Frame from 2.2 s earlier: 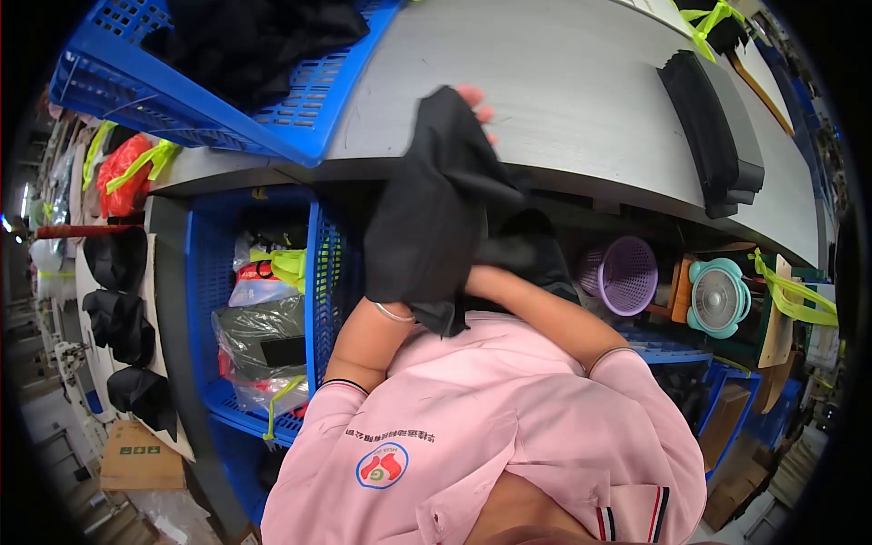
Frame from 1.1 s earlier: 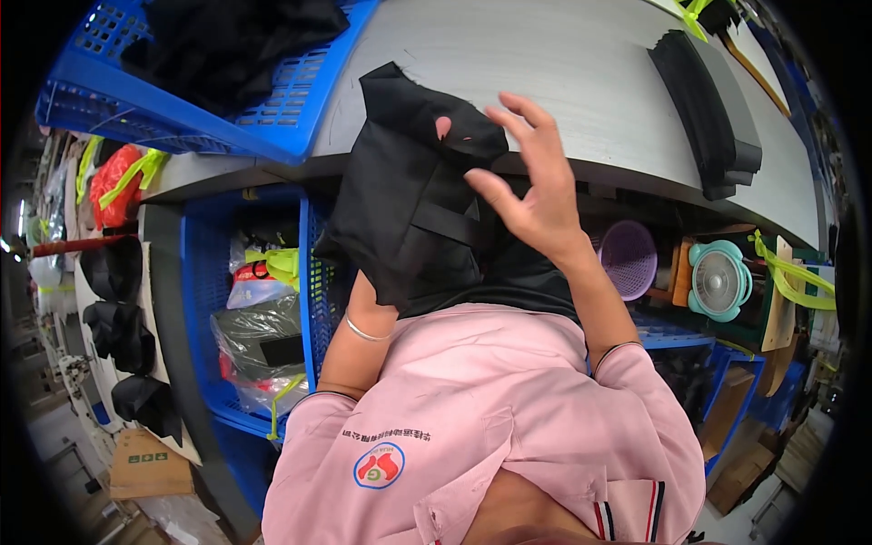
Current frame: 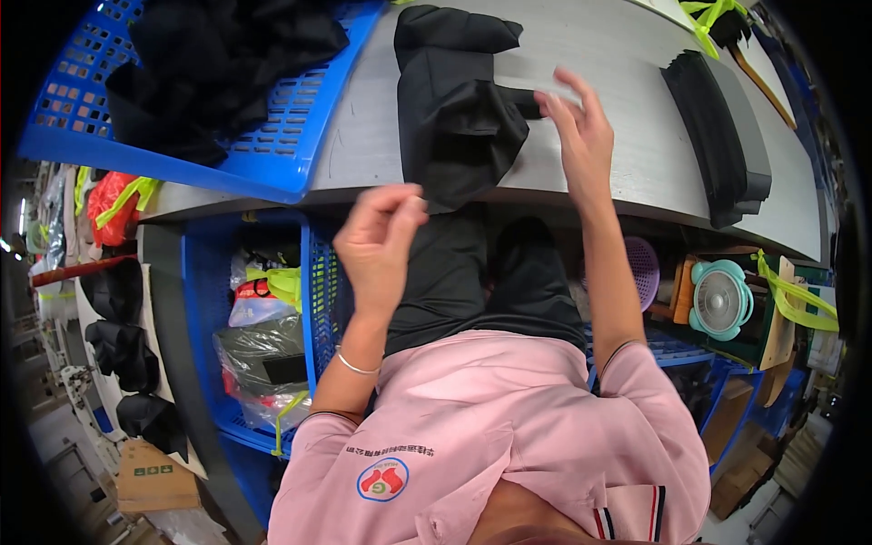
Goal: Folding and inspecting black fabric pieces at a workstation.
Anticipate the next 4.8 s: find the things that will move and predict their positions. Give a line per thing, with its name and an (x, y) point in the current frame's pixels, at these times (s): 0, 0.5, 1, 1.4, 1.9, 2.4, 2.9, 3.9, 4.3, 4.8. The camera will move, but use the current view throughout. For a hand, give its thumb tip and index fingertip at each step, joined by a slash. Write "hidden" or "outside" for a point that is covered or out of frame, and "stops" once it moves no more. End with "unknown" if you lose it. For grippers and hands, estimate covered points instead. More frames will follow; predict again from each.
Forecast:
black fabric sleeve with loop: (456, 106) (470, 103) (475, 98) (467, 97) (483, 98) (447, 79) (433, 78) (452, 52) stops
dark gray foam strip: (738, 116) (738, 116) (738, 116) (738, 116) (738, 116) (738, 116) (738, 116) (747, 112) (542, 193) (466, 204)
left hand: (411, 202)/(414, 189) (431, 125)/(444, 110) (446, 159)/(462, 116) (467, 161)/(481, 131) (448, 123)/(445, 118) (452, 151)/(436, 139) (412, 129)/(397, 93) (472, 165)/(460, 125) (511, 208)/(561, 207) (474, 198)/(488, 165)
right hand: (557, 93)/(556, 74) (522, 121)/(494, 103) (512, 145)/(486, 116) (518, 158)/(516, 137) (559, 144)/(561, 133) (524, 144)/(521, 108) (510, 140)/(510, 114) (737, 131)/(741, 139) (539, 274)/(540, 265) (532, 262)/(544, 253)

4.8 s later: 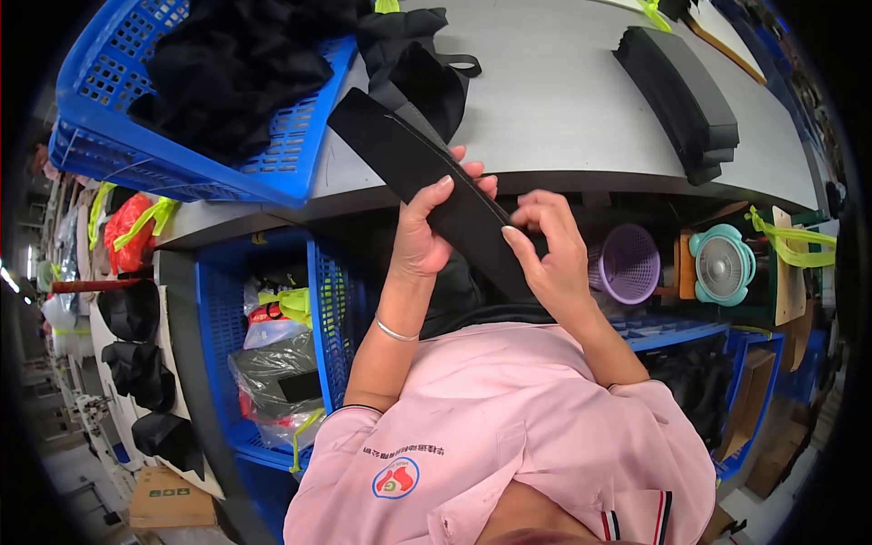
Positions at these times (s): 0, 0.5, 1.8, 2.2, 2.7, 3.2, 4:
black fabric sleeve with loop: (416, 68) (416, 68) (519, 125) (526, 136) (517, 135) (512, 116) (492, 107)
dark gray foam strip: (443, 191) (487, 166) (527, 227) (536, 231) hidden hidden hidden
left hand: (447, 181)/(458, 156) (429, 145)/(403, 113) (494, 206)/(493, 157) (502, 209)/(509, 165) (490, 214)/(497, 164) (450, 198)/(447, 155) (491, 214)/(502, 221)
right hand: (509, 232)/(519, 223) (531, 218)/(519, 195) (546, 161)/(522, 140) (552, 165)/(526, 145) (539, 164)/(516, 146) (503, 173)/(515, 138) (472, 196)/(464, 160)

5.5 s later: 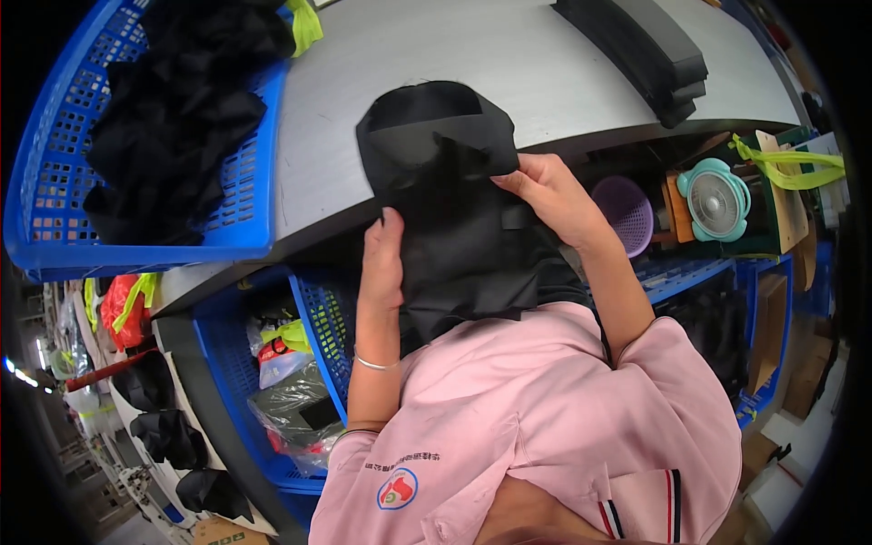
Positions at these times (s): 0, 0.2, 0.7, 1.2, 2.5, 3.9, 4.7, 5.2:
black fabric sleeve with loop: (450, 211) (453, 223) (482, 237) (644, 287) hidden hidden hidden hidden
black fabric sleeve with loop: hidden hidden hidden hidden hidden (430, 102) (525, 171) (552, 204)
left hand: (391, 206)/(415, 194) (405, 208)/(409, 187) (419, 222)/(425, 202) (548, 221)/(558, 207) (483, 226)/(488, 215) (419, 157)/(422, 120) (559, 289)/(578, 274) (519, 219)/(526, 216)
right hand: (493, 185)/(481, 177) (481, 204)/(470, 199) (540, 210)/(553, 215) (679, 286)/(674, 276) (695, 360)/(716, 354) (438, 176)/(436, 173) (483, 92)/(474, 76) (511, 129)/(491, 141)

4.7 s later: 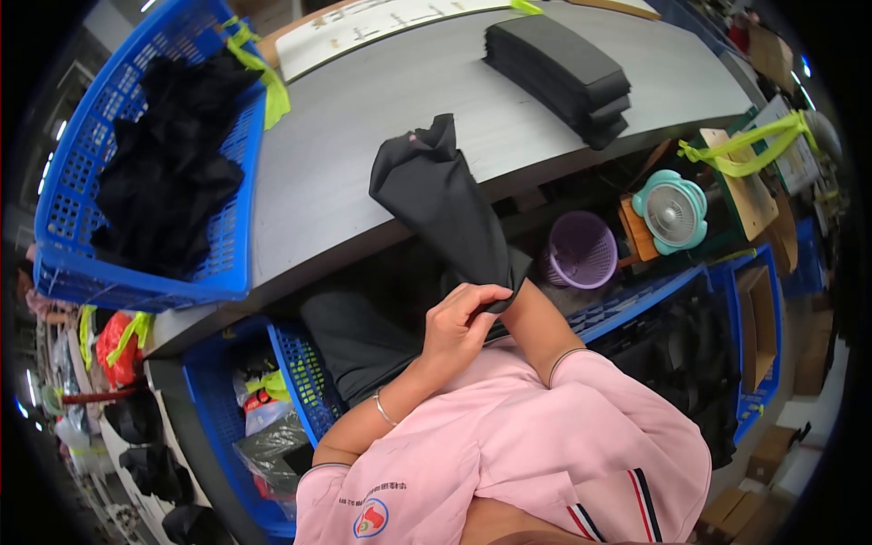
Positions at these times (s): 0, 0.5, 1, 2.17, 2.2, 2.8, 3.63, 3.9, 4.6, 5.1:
black fabric sleeve with loop: (447, 211) (476, 236) (359, 258) (459, 301) (455, 296) (378, 269) (342, 230) (361, 240) (385, 131) (392, 136)
left hand: (493, 312)/(506, 294) (441, 251)/(449, 249) (283, 191)/(293, 187) (464, 267)/(466, 240) (482, 254)/(480, 228) (393, 194)/(379, 168) (379, 254)/(363, 217) (385, 268)/(379, 230) (362, 227)/(370, 217) (396, 189)/(400, 175)
right hand: (410, 150)/(402, 138) (439, 179)/(422, 191) (436, 316)/(432, 321) (344, 294)/(350, 292) (345, 301)/(349, 293) (421, 228)/(428, 225) (407, 195)/(403, 145) (415, 181)/(398, 159) (436, 99)/(436, 89) (420, 164)/(427, 157)

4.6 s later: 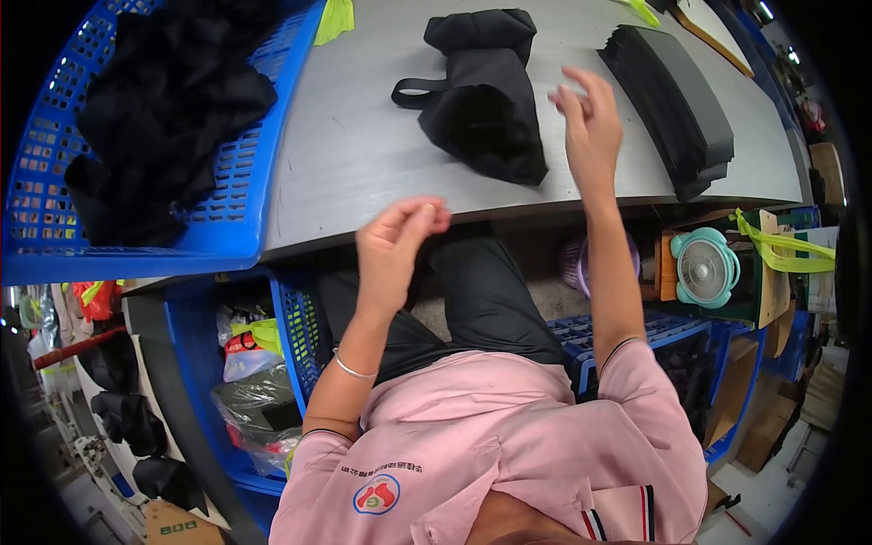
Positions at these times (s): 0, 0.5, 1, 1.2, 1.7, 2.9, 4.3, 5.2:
black fabric sleeve with loop: (484, 98) (489, 106) (491, 96) (497, 96) (458, 107) (469, 75) (439, 82) (478, 119)
dark gray foam strip: (695, 89) (695, 89) (695, 89) (695, 89) (695, 89) (692, 75) (484, 214) (484, 219)
left hand: (428, 214)/(438, 200) (485, 180)/(489, 159) (417, 116)/(414, 100) (454, 137)/(422, 107) (431, 154)/(411, 143) (472, 105)/(454, 80) (392, 149)/(402, 121) (425, 235)/(429, 179)
right hand: (564, 88)/(564, 74) (508, 149)/(518, 143) (569, 137)/(572, 125) (561, 130)/(564, 127) (489, 171)/(502, 127) (703, 105)/(707, 110) (529, 257)/(526, 229) (496, 188)/(507, 159)

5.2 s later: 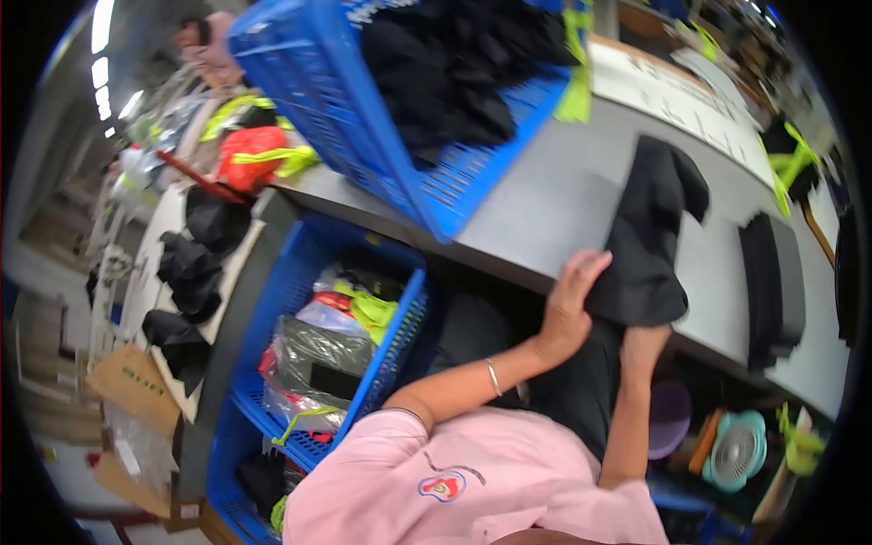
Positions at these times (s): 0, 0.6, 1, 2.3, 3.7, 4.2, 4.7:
black fabric sleeve with loop: (647, 234) (648, 242) (647, 246) (661, 253) (631, 234) (641, 239) (636, 227)
left hand: (574, 298)/(605, 257) (596, 293)/(619, 257) (600, 305)/(628, 265) (591, 303)/(606, 300) (607, 308)/(606, 326) (603, 307)/(599, 316) (602, 310)/(604, 324)
right hand: (635, 290)/(648, 274) (654, 277)/(647, 259) (645, 277)/(635, 261) (615, 296)/(624, 278) (606, 276)/(610, 287) (607, 273)/(609, 288) (597, 292)/(602, 297)

